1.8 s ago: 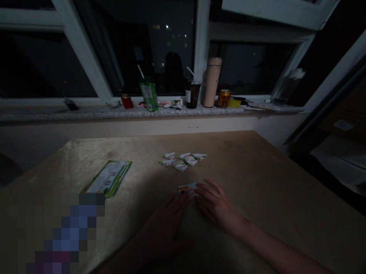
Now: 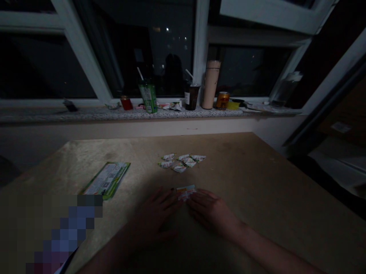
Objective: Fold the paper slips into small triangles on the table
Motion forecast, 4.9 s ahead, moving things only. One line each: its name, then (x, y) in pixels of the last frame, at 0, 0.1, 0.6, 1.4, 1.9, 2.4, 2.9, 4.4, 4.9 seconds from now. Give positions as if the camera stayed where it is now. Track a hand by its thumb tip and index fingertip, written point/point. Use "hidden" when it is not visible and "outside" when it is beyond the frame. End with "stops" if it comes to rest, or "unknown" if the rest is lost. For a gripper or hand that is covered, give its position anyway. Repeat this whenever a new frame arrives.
left hand: (178, 235)/(185, 202) (179, 234)/(186, 202) (180, 233)/(187, 202) (177, 229)/(185, 203) (175, 227)/(184, 203) (175, 229)/(183, 205) (176, 230)/(185, 205) (180, 236)/(190, 207) (175, 208)/(179, 190)
right hand: (193, 212)/(186, 204) (192, 212)/(186, 205) (191, 214)/(183, 202) (190, 215)/(183, 204) (190, 214)/(183, 206) (189, 217)/(183, 205) (196, 210)/(190, 202) (191, 199)/(183, 186) (191, 198)/(180, 192)

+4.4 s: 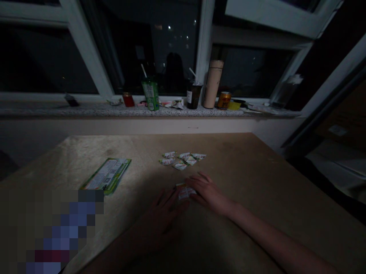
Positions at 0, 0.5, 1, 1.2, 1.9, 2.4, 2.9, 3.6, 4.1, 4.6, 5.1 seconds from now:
left hand: (180, 232)/(190, 203) (175, 205)/(179, 187) (174, 208)/(181, 189) (175, 209)/(178, 189) (176, 214)/(180, 188) (176, 215)/(182, 190) (180, 226)/(189, 199) (179, 230)/(186, 199) stops
right hand: (191, 196)/(183, 184) (191, 196)/(180, 189) (191, 196)/(184, 193) (191, 196)/(190, 198) (188, 198)/(185, 197) (189, 198)/(187, 198) (189, 199)/(185, 196) (193, 208)/(188, 199) (190, 198)/(194, 195) (188, 190)/(192, 190) (192, 187)/(194, 191)

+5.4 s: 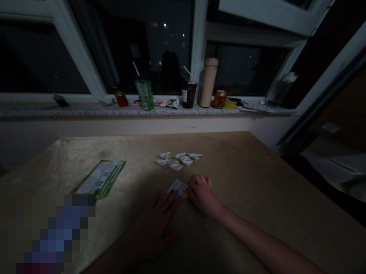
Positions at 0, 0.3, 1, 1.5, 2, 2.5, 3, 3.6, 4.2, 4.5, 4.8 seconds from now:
left hand: (178, 234)/(183, 200) (178, 235)/(186, 203) (178, 233)/(184, 200) (180, 233)/(184, 200) (180, 238)/(183, 201) (181, 238)/(185, 200) (172, 229)/(180, 202) (178, 231)/(185, 201) (180, 236)/(185, 200) (180, 236)/(185, 200) (182, 238)/(186, 201)
right hand: (189, 189)/(189, 191) (189, 189)/(190, 190) (188, 190)/(190, 191) (187, 197)/(190, 172) (186, 197)/(190, 172) (184, 197)/(189, 173) (185, 199)/(189, 172) (183, 199)/(188, 172) (188, 199)/(189, 171) (191, 198)/(189, 171) (193, 197)/(190, 171)

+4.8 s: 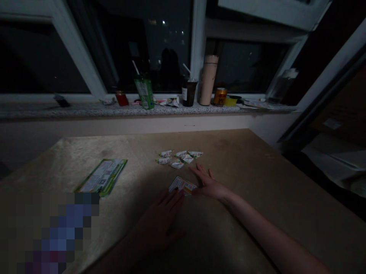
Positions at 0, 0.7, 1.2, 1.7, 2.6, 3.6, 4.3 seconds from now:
small printed paper slip: (182, 186) (182, 186) (182, 185) (181, 185) (182, 185) (179, 187) (180, 196)
left hand: (184, 233)/(187, 198) (185, 232)/(188, 198) (188, 231)/(190, 197) (188, 230)/(192, 196) (177, 223)/(183, 197) (174, 210)/(181, 195) (169, 202)/(176, 200)
right hand: (194, 194)/(191, 169) (197, 193)/(192, 171) (196, 193)/(191, 171) (193, 194)/(191, 171) (196, 194)/(189, 173) (189, 193)/(182, 193) (190, 209)/(183, 200)

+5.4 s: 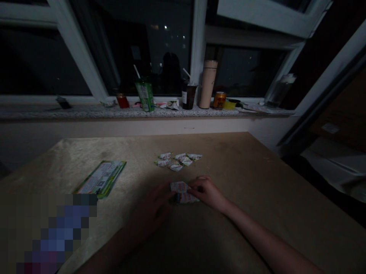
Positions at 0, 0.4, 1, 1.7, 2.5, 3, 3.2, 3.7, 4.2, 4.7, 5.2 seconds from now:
small printed paper slip: (182, 193) (183, 192) (184, 192) (184, 192) (178, 192) (175, 193) (175, 194) (175, 195) (175, 195) (175, 195) (176, 190)
left hand: (167, 204)/(176, 193) (179, 229)/(189, 199) (180, 226)/(186, 197) (181, 224)/(185, 193) (183, 223)/(184, 191) (178, 219)/(181, 194) (174, 212)/(177, 185) (173, 209)/(179, 188) (170, 209)/(176, 186) (171, 210)/(178, 188) (169, 221)/(177, 201)
right hand: (187, 191)/(188, 193) (188, 192)/(186, 191) (188, 192)/(184, 186) (192, 192)/(188, 185) (184, 207)/(176, 189) (182, 207)/(173, 192) (180, 208)/(172, 194) (180, 217)/(173, 196) stops

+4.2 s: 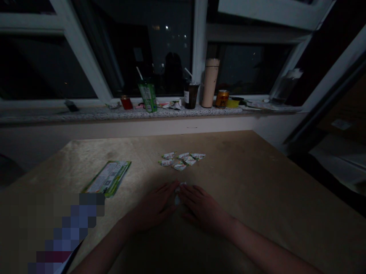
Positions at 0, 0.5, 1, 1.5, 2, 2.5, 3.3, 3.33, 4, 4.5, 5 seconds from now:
left hand: (175, 207)/(180, 185) (175, 208)/(182, 187) (173, 219)/(181, 200) (176, 217)/(180, 201) (178, 220)/(181, 202) (180, 221)/(180, 203) (181, 227)/(185, 195) stops
right hand: (183, 217)/(176, 195) (184, 217)/(177, 194) (183, 217)/(178, 195) (184, 215)/(179, 193) (183, 213)/(181, 189) (184, 209)/(182, 187) (188, 210)/(183, 192) (188, 210)/(183, 192) (191, 212)/(185, 201) (192, 211)/(185, 207) (191, 209)/(185, 203)

